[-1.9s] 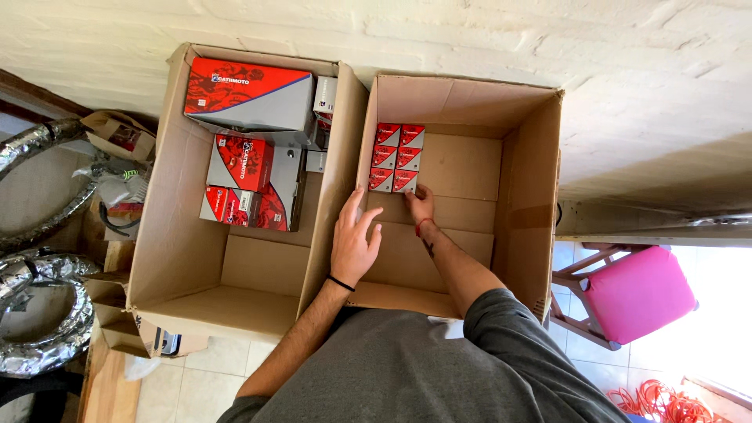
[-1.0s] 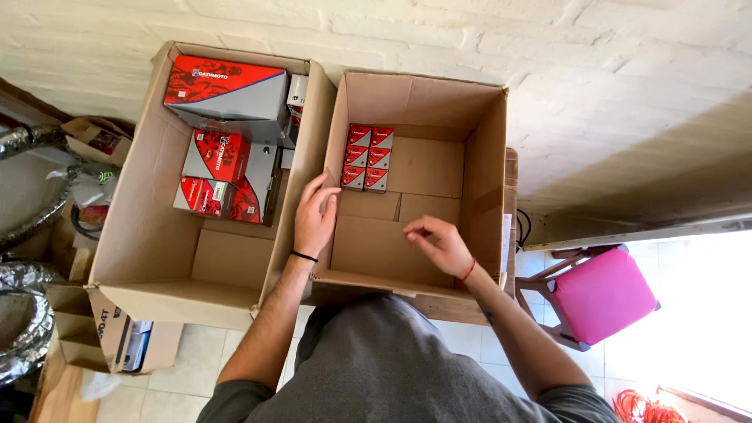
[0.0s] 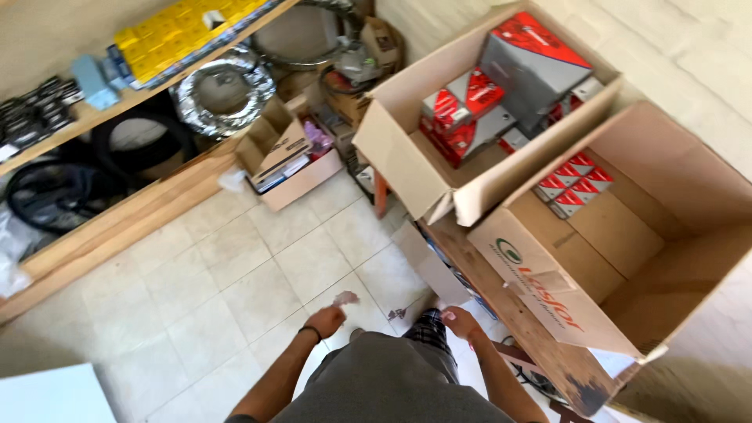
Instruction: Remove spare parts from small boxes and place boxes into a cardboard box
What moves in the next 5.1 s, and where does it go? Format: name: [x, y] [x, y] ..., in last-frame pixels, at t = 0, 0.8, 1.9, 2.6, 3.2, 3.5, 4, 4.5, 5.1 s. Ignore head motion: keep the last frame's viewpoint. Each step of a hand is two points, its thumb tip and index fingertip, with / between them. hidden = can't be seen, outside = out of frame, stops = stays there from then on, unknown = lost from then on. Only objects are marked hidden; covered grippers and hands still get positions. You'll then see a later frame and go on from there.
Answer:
left hand: [347, 318]/[344, 320] [261, 289]/[268, 290] [84, 289]/[95, 289] [61, 271]/[72, 274] [9, 203]/[25, 205] [9, 196]/[25, 198] [13, 198]/[26, 201] [4, 203]/[19, 205] outside
right hand: [439, 318]/[438, 313] [352, 272]/[353, 274] [139, 205]/[141, 205] outside outside outside outside outside outside

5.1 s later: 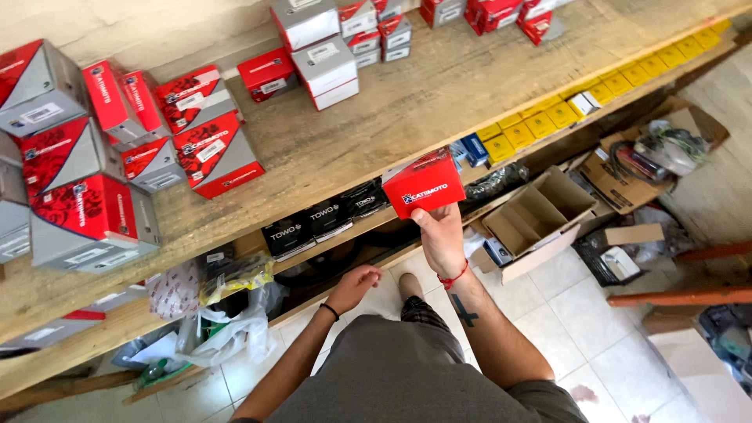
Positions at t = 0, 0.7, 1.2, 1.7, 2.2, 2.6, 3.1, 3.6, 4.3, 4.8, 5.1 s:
red and gray Catimoto parts box: [423, 183] [582, 266] [705, 334] outside outside outside outside outside outside outside outside
left hand: [376, 275]/[383, 271] [546, 290]/[554, 240] [644, 309]/[677, 297] outside outside outside outside outside outside outside outside
right hand: [415, 209]/[431, 177] [548, 280]/[603, 271] [712, 384]/outside outside outside outside outside outside outside outside outside

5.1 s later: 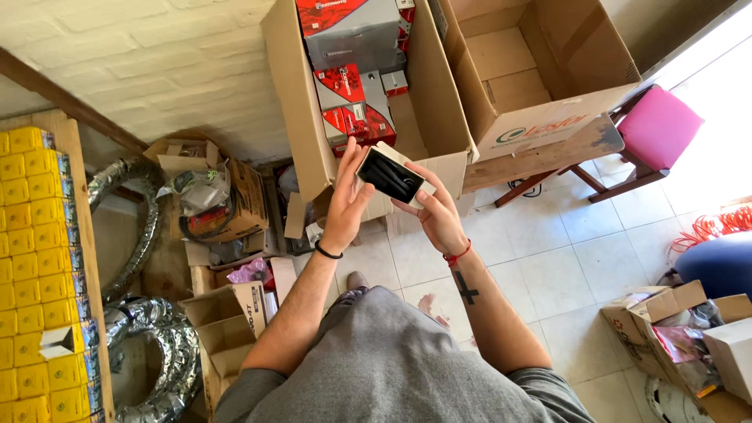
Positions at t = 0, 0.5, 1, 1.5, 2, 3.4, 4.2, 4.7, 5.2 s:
red and gray Catimoto parts box: [391, 175] [389, 122] [395, 63] [405, 63] [392, 72] [385, 75] [373, 72] [370, 64] [375, 78]
black round spare part: [390, 176] [383, 127] [369, 100] [370, 70] [384, 60] [378, 73] [376, 79] [371, 66] hidden
left hand: [372, 181]/[366, 147] [353, 131]/[356, 112] [365, 101]/[368, 92] [367, 71]/[355, 57] [381, 63]/[385, 44] [375, 79]/[377, 53] [360, 81]/[354, 75] [359, 69]/[346, 51] [367, 69]/[367, 48]
right hand: [418, 193]/[408, 165] [396, 153]/[409, 127] [402, 104]/[399, 72] [426, 72]/[420, 58] [407, 80]/[396, 69] [394, 74]/[381, 64] [410, 64]/[381, 65] [386, 71]/[384, 44] [381, 89]/[381, 54]

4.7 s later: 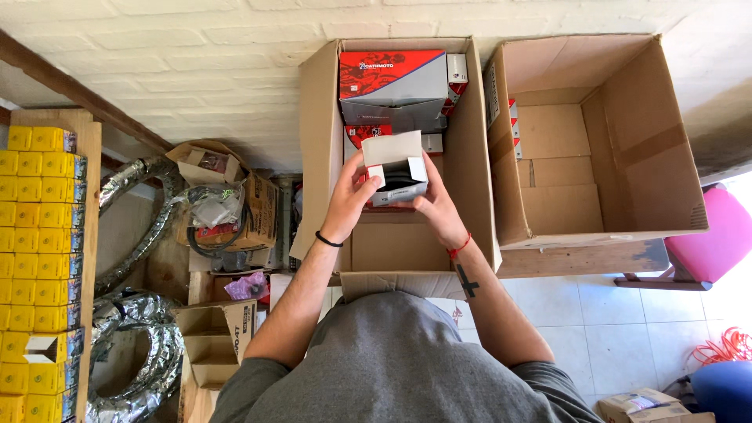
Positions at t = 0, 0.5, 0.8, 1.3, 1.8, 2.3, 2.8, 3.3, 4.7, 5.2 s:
red and gray Catimoto parts box: [396, 174] [399, 189] [404, 187] [405, 178] [393, 188] [392, 180] [415, 141] [410, 142] [400, 135] [400, 135]
left hand: [382, 178]/[374, 149] [390, 187]/[395, 164] [388, 191]/[404, 167] [403, 206]/[393, 153] [372, 200]/[387, 176] [332, 173]/[343, 151] [347, 170]/[352, 154] [352, 171]/[355, 155] [355, 158]/[360, 152] [356, 160]/[362, 154]
right hand: [409, 199]/[418, 148] [404, 196]/[414, 154] [407, 195]/[419, 151] [416, 174]/[425, 155] [419, 181]/[402, 180] [392, 196]/[394, 169] [404, 171]/[427, 134] [400, 161]/[417, 149] [417, 119]/[421, 112] [434, 136]/[432, 131]

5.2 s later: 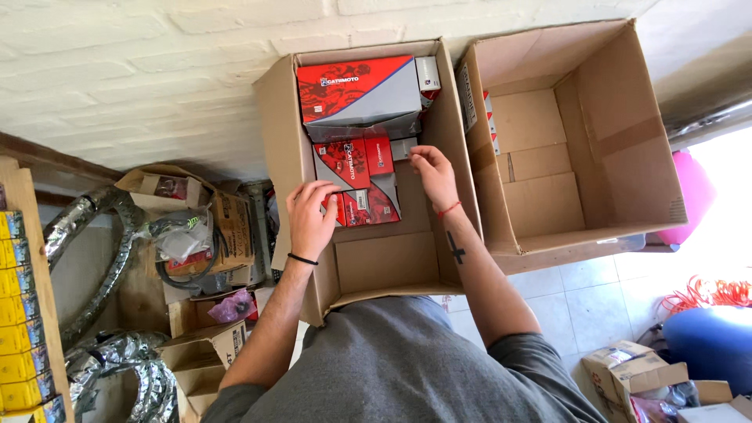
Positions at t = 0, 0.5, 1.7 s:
small gray box with red side: [403, 149] [403, 152] [399, 181]
right hand: [414, 157]/[411, 150] [403, 167]/[402, 154] [410, 182]/[413, 172]

